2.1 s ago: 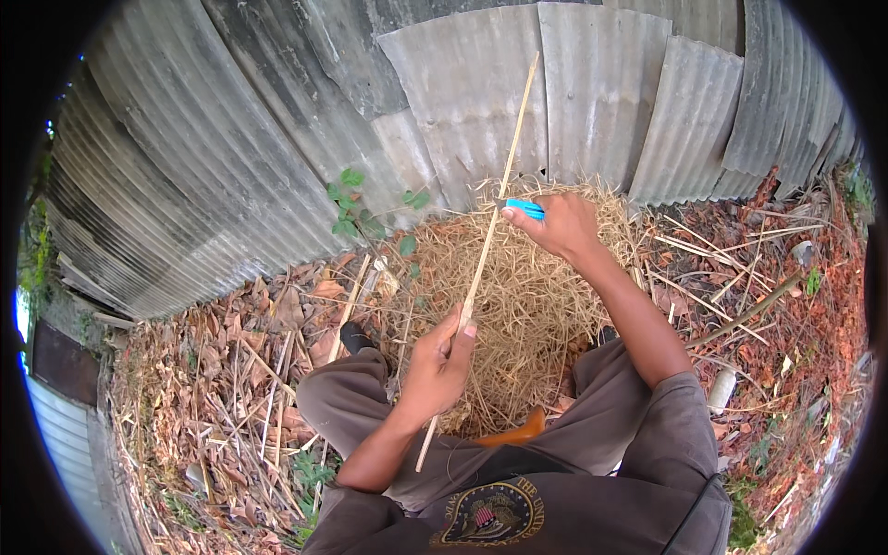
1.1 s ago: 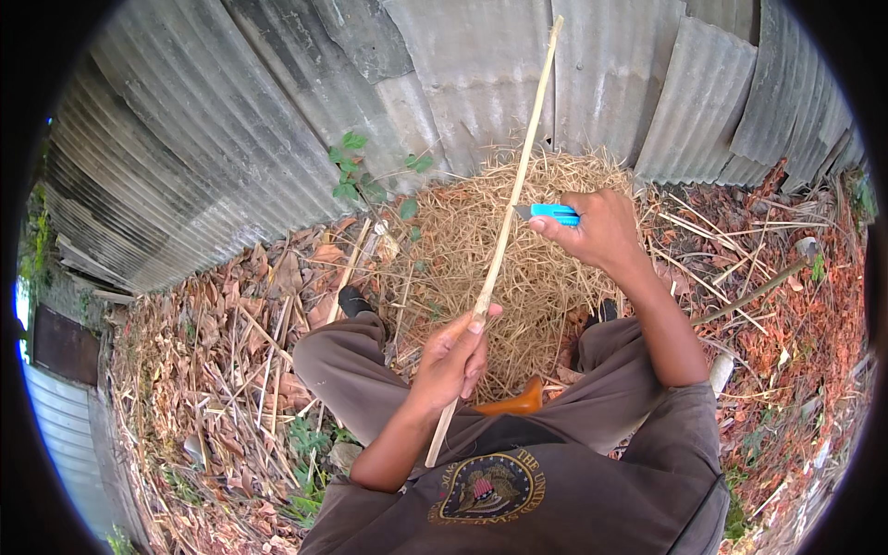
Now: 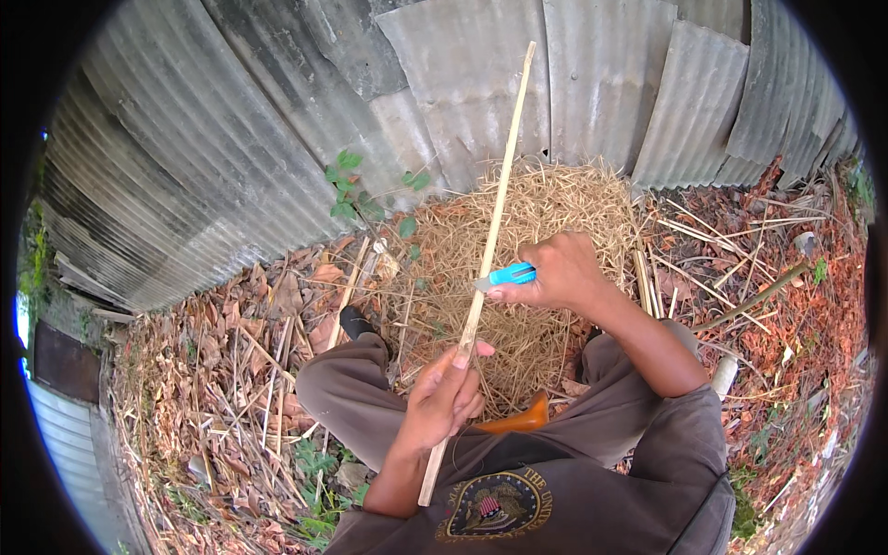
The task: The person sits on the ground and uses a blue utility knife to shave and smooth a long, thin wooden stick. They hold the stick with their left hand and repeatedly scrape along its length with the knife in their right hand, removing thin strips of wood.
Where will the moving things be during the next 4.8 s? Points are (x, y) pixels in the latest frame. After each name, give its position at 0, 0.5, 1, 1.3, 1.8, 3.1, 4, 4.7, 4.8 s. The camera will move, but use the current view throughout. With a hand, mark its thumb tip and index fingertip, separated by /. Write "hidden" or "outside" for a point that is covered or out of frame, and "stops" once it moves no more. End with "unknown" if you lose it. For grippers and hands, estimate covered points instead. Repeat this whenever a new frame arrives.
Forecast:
long thin wooden stick: (484, 273) (468, 285) (479, 277) (481, 290) (473, 283) (517, 323) (495, 213) (497, 244) (479, 244)
blue utility knife: (511, 275) (493, 287) (512, 222) (512, 235) (518, 217) (601, 159) (512, 265) (528, 196) (506, 238)
left hand: (458, 355)/(488, 352) (450, 345)/(474, 348) (456, 338)/(460, 365) (465, 331)/(467, 355) (455, 341)/(459, 370) (431, 475)/(435, 493) (462, 300)/(473, 337) (466, 343)/(479, 380) (450, 341)/(465, 378)
right hand: (492, 301)/(538, 276) (477, 305)/(520, 288) (489, 233)/(533, 239) (492, 244)/(536, 249) (490, 238)/(534, 242) (585, 159)/(612, 167) (489, 294)/(532, 266) (502, 209)/(540, 216) (486, 253)/(529, 243)

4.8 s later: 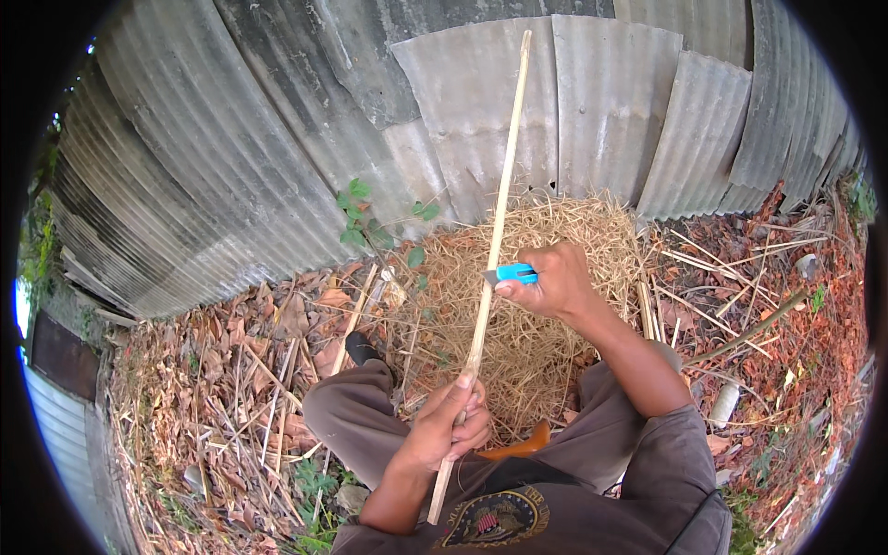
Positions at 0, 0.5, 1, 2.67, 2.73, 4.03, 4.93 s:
long thin wooden stick: (490, 280) (531, 314) (463, 369) (457, 309) (462, 308) (497, 376) (472, 289)
blue utility knife: (515, 273) (590, 186) hidden (482, 316) (487, 317) (572, 203) (498, 307)
left hand: (460, 373)/(472, 408) (470, 448)/(474, 478) (413, 477)/(420, 503) (450, 392)/(467, 417) (447, 389)/(465, 415) (443, 508)/(449, 520) (459, 365)/(472, 392)
right hand: (496, 289)/(537, 278) (567, 187)/(594, 206) (652, 185)/(662, 219) (474, 310)/(516, 299) (472, 329)/(515, 309) (569, 193)/(597, 207) (481, 323)/(526, 298)

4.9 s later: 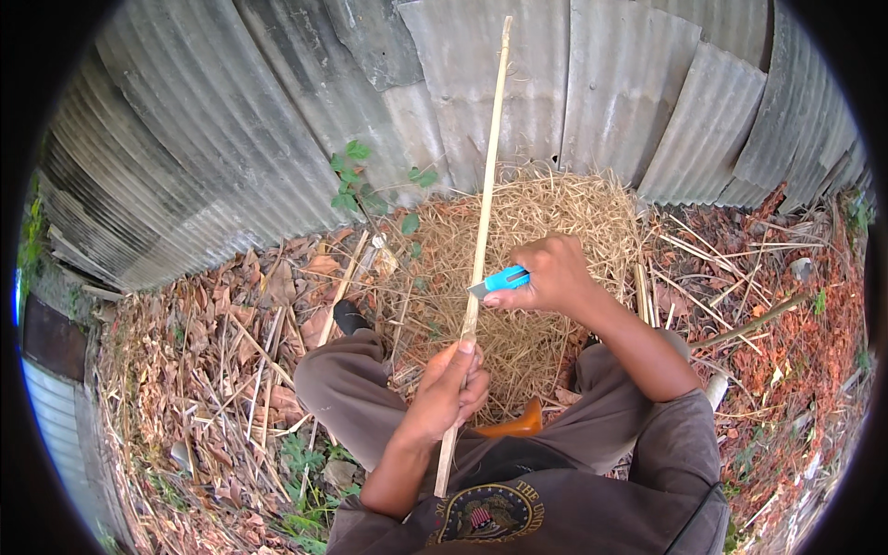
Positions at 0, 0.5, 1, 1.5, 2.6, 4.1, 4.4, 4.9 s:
long thin wooden stick: (480, 258) (484, 273) (513, 323) (518, 367) (477, 280) (543, 360) (464, 322) (511, 266)
blue utility knife: (504, 279) (511, 251) (575, 182) hidden (497, 309) hidden hidden (543, 254)
left hand: (463, 339)/(476, 369) (462, 355)/(472, 384) (460, 443)/(463, 472) (418, 492)/(417, 518) (452, 346)/(457, 377) (410, 479)/(414, 493) (434, 389)/(440, 417) (497, 327)/(510, 351)
right hand: (487, 294)/(532, 271) (491, 272)/(534, 252) (558, 179)/(586, 200) (663, 167)/(674, 198) (482, 321)/(523, 298) (650, 173)/(665, 202) (634, 175)/(647, 207) (520, 278)/(555, 266)

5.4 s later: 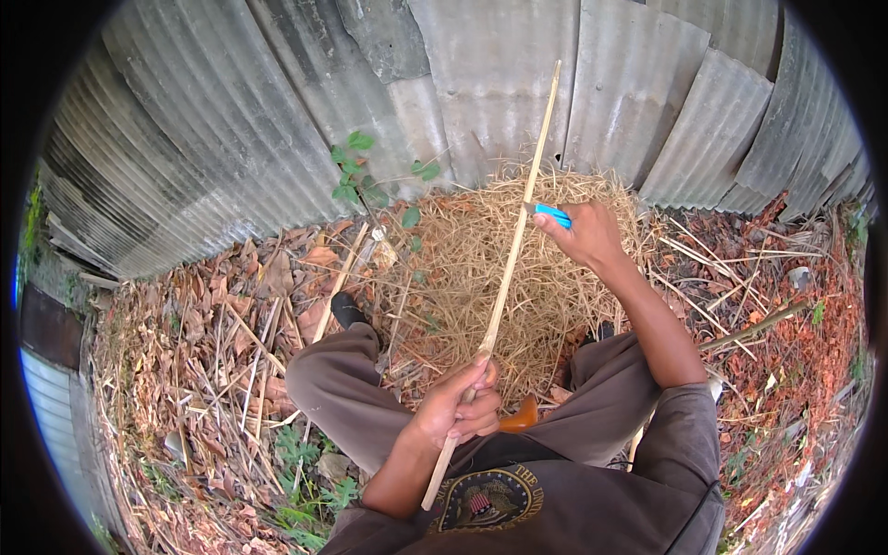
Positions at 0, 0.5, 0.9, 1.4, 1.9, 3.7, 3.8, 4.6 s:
long thin wooden stick: (505, 287) (509, 303) (503, 296) (511, 321) (495, 342) (465, 349) (471, 337) (518, 365)
blue utility knife: (552, 214) (550, 227) (532, 258) (559, 223) (570, 205) (642, 184) (633, 181) (678, 192)
left hand: (475, 353)/(477, 385) (489, 369)/(491, 396) (486, 368)/(489, 397) (482, 417)/(480, 444) (445, 464)/(439, 484) (412, 466)/(403, 481) (416, 456)/(408, 471) (400, 500)/(404, 508)
right hand: (524, 238)/(560, 244) (524, 243)/(561, 251) (515, 276)/(554, 264) (541, 230)/(576, 234) (553, 209)/(584, 215) (626, 171)/(636, 203) (620, 163)/(627, 196) (656, 168)/(663, 196)

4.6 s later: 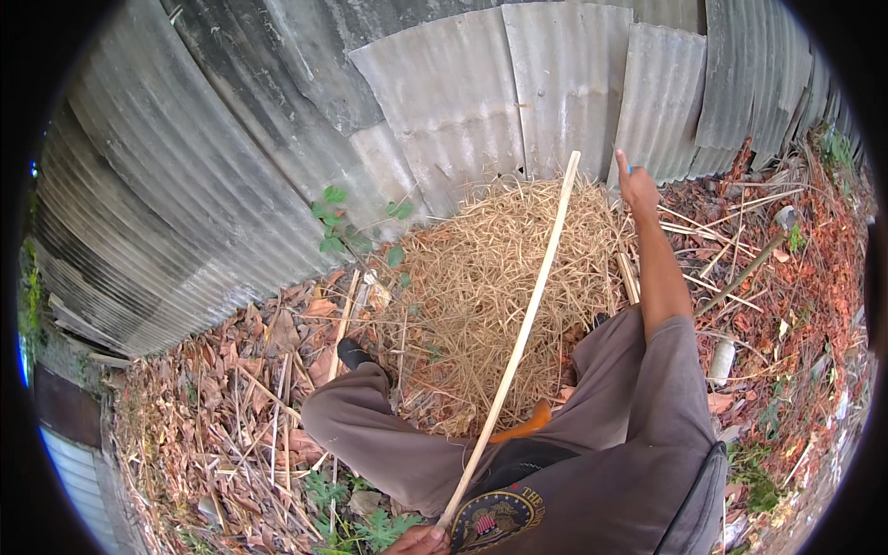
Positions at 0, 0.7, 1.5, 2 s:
long thin wooden stick: (511, 369) (460, 345) (415, 338) (439, 282)
blue utility knife: (631, 171) (523, 194) (492, 251) (469, 291)
left hand: (423, 515)/(429, 523) (422, 484)/(430, 510) (404, 443)/(420, 464) (432, 346)/(453, 369)
right hand: (604, 154)/(619, 179) (509, 198)/(531, 208) (557, 155)/(578, 187) (460, 321)/(495, 295)

